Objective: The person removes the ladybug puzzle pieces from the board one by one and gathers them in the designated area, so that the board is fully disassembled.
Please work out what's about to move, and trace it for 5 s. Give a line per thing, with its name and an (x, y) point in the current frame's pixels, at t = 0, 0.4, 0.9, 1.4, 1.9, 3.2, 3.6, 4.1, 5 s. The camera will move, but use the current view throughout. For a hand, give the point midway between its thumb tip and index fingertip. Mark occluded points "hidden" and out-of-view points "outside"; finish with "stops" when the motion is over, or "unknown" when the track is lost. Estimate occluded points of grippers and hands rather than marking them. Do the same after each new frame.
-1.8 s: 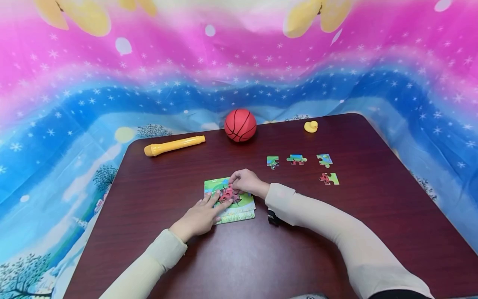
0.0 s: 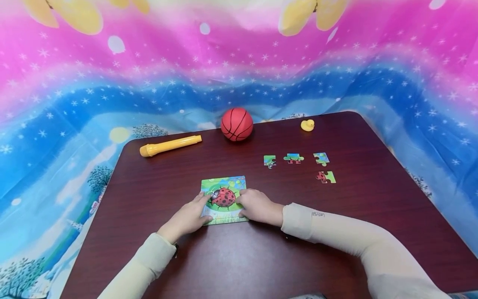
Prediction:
red spotted ladybug body puzzle piece: (225, 198) (225, 198) (223, 195) (222, 199) (222, 194) (294, 178) stops
left hand: (214, 206) (216, 209) (221, 210) (222, 214) stops
right hand: (242, 214) (232, 198) (226, 199) (227, 194) (224, 182) (298, 171) (300, 173) (294, 171) (217, 193)

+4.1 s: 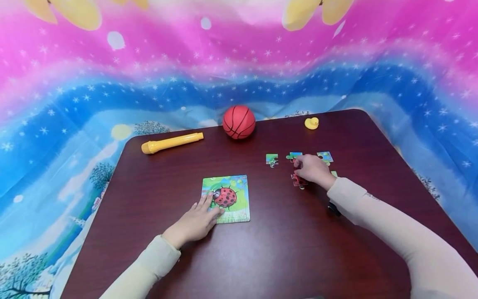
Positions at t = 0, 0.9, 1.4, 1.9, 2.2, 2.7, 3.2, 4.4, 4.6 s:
green ladybug head puzzle piece: (214, 194) (214, 194) (213, 195) (211, 196) (211, 195) (225, 182) (255, 179) (273, 180) (273, 180)
right hand: (297, 170) (218, 192) (213, 198) (216, 196) (217, 194) (226, 178) (257, 174) (264, 176) (247, 190)

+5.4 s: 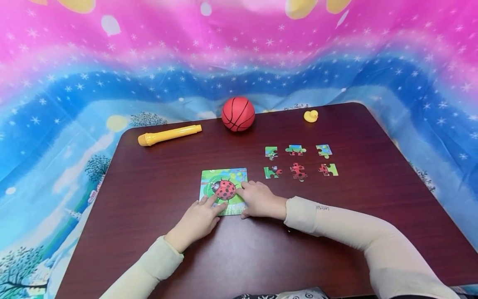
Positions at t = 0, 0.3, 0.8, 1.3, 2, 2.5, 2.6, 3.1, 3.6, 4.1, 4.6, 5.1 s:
pale green corner puzzle piece with top tab: (240, 206) (238, 203) (239, 203) (238, 200) (293, 188) (320, 189) (324, 189) (334, 195) (341, 193) stops
left hand: (225, 213) (226, 212) (226, 213) (226, 216) (225, 218) (226, 218) (226, 219) (226, 218) (226, 217) (226, 216) (223, 211) (215, 213)
right hand: (241, 207) (240, 203) (239, 199) (239, 194) (295, 180) (321, 180) (325, 181) (332, 187) (337, 184) (333, 176) (323, 172) (318, 173)

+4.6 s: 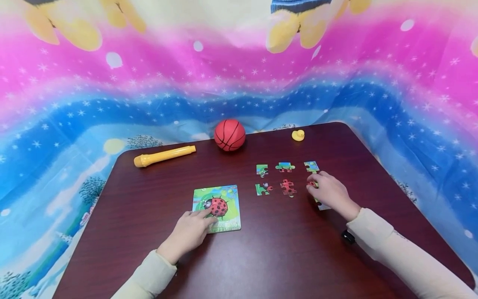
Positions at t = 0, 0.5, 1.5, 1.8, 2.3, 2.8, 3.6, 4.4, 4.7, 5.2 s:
left hand: (216, 225) (208, 228) (208, 229) (207, 227) (204, 226) (197, 224) (203, 227) stops
right hand: (310, 184) (305, 185) (292, 186) (285, 185) (270, 185) (247, 187) (219, 210) (220, 223) (221, 223) (219, 218)

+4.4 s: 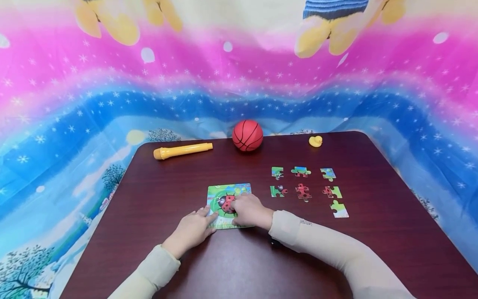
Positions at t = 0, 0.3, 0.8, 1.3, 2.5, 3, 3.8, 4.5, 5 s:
green grass edge puzzle piece: (230, 222) (230, 221) (230, 220) (251, 207) (310, 216) (311, 217) (311, 215) stops
right hand: (236, 221) (236, 221) (235, 216) (259, 203) (320, 210) (306, 208) (252, 209) (224, 209) (224, 215)

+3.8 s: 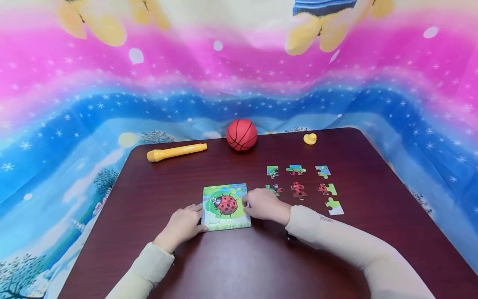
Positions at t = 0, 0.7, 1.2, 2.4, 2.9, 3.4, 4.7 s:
pale green corner puzzle piece with side notch: (211, 222) (211, 222) (213, 221) (221, 209) (233, 206) (250, 208) hidden
right hand: (246, 209) (219, 210) (219, 216) (226, 210) (239, 207) (256, 211) unknown

